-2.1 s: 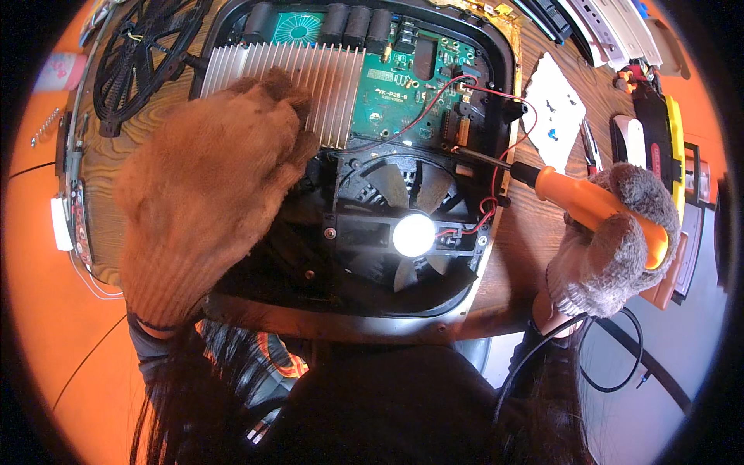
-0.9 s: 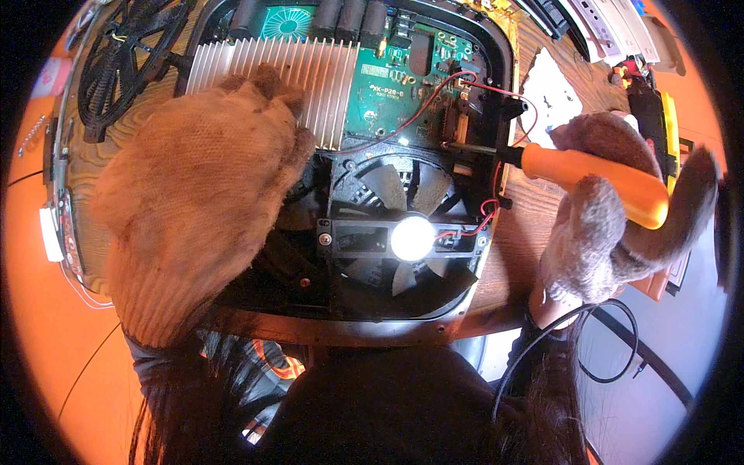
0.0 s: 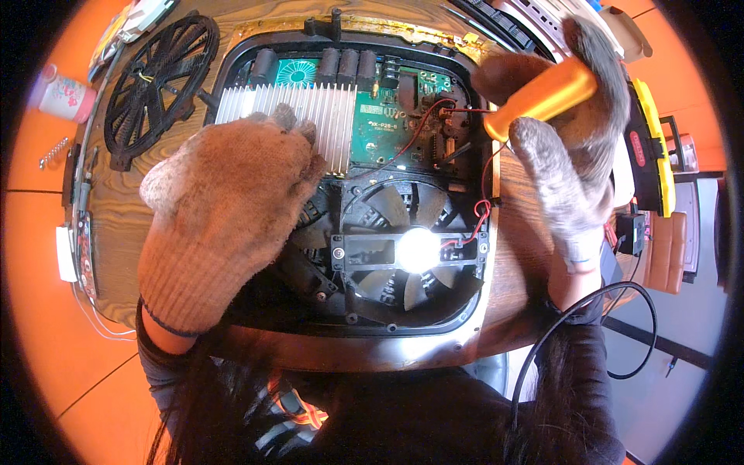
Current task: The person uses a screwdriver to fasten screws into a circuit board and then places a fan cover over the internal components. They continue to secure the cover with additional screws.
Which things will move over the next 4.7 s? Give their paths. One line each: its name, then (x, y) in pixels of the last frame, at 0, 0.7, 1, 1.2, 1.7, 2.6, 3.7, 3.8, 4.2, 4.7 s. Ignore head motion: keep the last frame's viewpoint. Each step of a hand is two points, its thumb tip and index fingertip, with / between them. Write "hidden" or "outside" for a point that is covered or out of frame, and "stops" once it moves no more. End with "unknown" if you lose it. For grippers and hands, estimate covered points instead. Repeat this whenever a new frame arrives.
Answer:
orange-handled screwdriver: (520, 110) (525, 125) (529, 132) (515, 150) (516, 122) (526, 118) (519, 124) (511, 122) (517, 118) (525, 129)
left hand: (310, 165)/(293, 148) (302, 171)/(290, 145) (302, 169)/(293, 140) (303, 171)/(295, 139) (295, 190)/(290, 159) (296, 190)/(299, 147) (298, 183)/(293, 154) (302, 184)/(296, 154) (302, 194)/(295, 155) (307, 170)/(295, 146)
right hand: (517, 119)/(576, 44) (513, 145)/(553, 59) (495, 157)/(534, 56) (516, 183)/(536, 65) (510, 134)/(559, 30) (502, 129)/(564, 44) (495, 159)/(543, 38) (491, 158)/(537, 35) (500, 137)/(555, 35) (488, 159)/(578, 57)

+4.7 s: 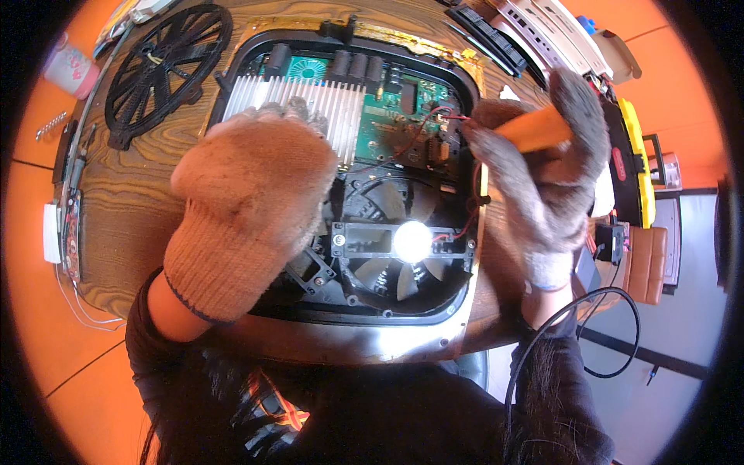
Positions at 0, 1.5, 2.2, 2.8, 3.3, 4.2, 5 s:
orange-handled screwdriver: (515, 134) (507, 131) (589, 153) (595, 156) (588, 148) (542, 176) (536, 204)
small dark screw: hidden hidden hidden (542, 126) (542, 126) (468, 188) (423, 224)
left hand: (307, 163)/(298, 139) (292, 185)/(295, 145) (287, 159)/(276, 125) (269, 158)/(263, 122) (270, 160)/(261, 122) (405, 154)/(406, 52) (397, 238)/(406, 201)
right hand: (480, 159)/(565, 74) (487, 156)/(553, 61) (604, 154)/(630, 164) (593, 154)/(642, 169) (580, 145)/(623, 154) (586, 171)/(573, 143) (590, 202)/(567, 165)

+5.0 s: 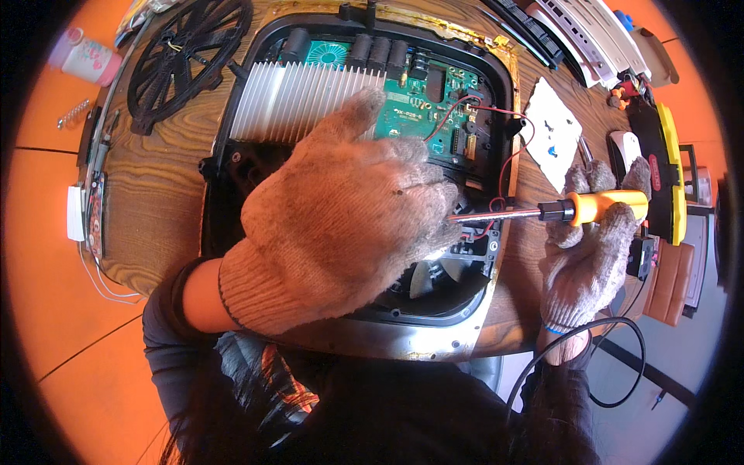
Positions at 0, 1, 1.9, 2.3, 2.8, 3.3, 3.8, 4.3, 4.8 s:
orange-handled screwdriver: (567, 209) (612, 64) (548, 49) (548, 41) (543, 36) (545, 40) stops
small dark screw: (448, 220) (513, 59) (479, 79) stops
left hand: (417, 233)/(429, 195) (371, 183)/(319, 124) (353, 213)/(303, 129) (353, 212)/(306, 129) (356, 206)/(313, 122) (361, 206)/(315, 122) stops

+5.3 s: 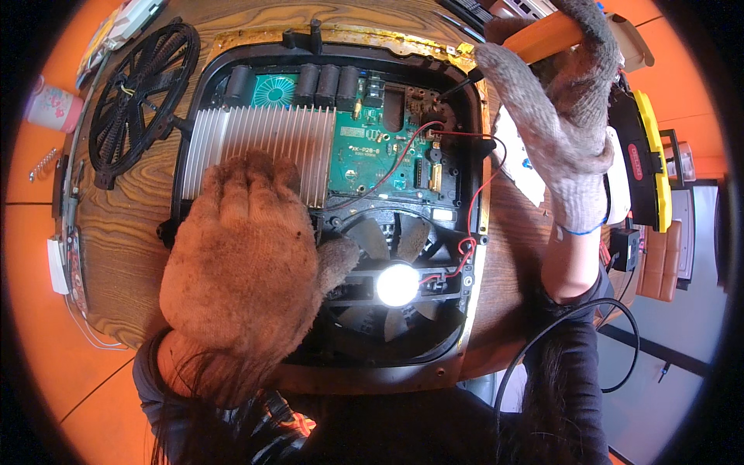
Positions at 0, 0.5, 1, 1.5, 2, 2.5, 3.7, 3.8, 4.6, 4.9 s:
left hand: (331, 248)/(268, 164) (329, 249)/(267, 165) (329, 250)/(270, 167) (325, 250)/(267, 166) (322, 247)/(267, 165) (326, 249)/(266, 167) (325, 245)/(268, 164) (327, 243)/(269, 162) (342, 215)/(313, 198) (325, 199)/(308, 202)
right hand: (493, 62)/outside (506, 45)/outside (496, 69)/outside (480, 51)/outside (495, 37)/outside (484, 25)/outside (490, 55)/outside (491, 53)/outside (502, 63)/(543, 4) (489, 65)/(538, 9)

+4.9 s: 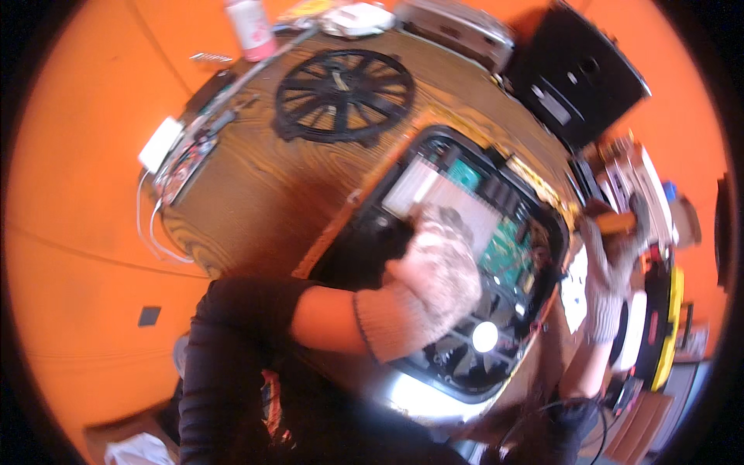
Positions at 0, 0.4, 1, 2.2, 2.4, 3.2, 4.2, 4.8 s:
orange-handled screwdriver: (607, 224) (646, 288) (628, 297) (618, 295) (610, 299) (568, 273) (599, 294) (581, 326)
small dark screw: hidden hidden (588, 275) (575, 280) (570, 299) (493, 312) (489, 302) hidden
left hand: (456, 262)/(445, 258) (442, 285)/(424, 220) (439, 283)/(414, 209) (428, 278)/(416, 215) (450, 295)/(474, 220) (503, 327)/(517, 278) (479, 306)/(499, 268) (474, 295)/(496, 249)
right hand: (583, 224)/(625, 195) (649, 273)/(670, 286) (642, 294)/(653, 312) (635, 286)/(644, 290) (636, 287)/(631, 282) (618, 243)/(612, 224) (614, 290)/(659, 253) (628, 343)/(665, 297)

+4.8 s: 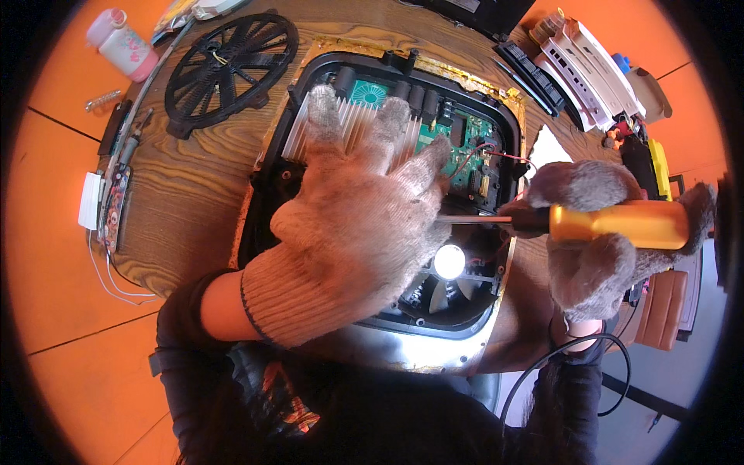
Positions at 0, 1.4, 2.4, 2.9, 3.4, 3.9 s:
orange-handled screwdriver: (564, 223) (370, 7) (670, 136) (673, 269) (598, 395) (593, 423)
left hand: (425, 219)/(432, 161) (410, 247)/(372, 178) (275, 221)/(244, 166) (276, 233)/(254, 190) unknown
right hand: (629, 234)/(658, 171) outside unknown

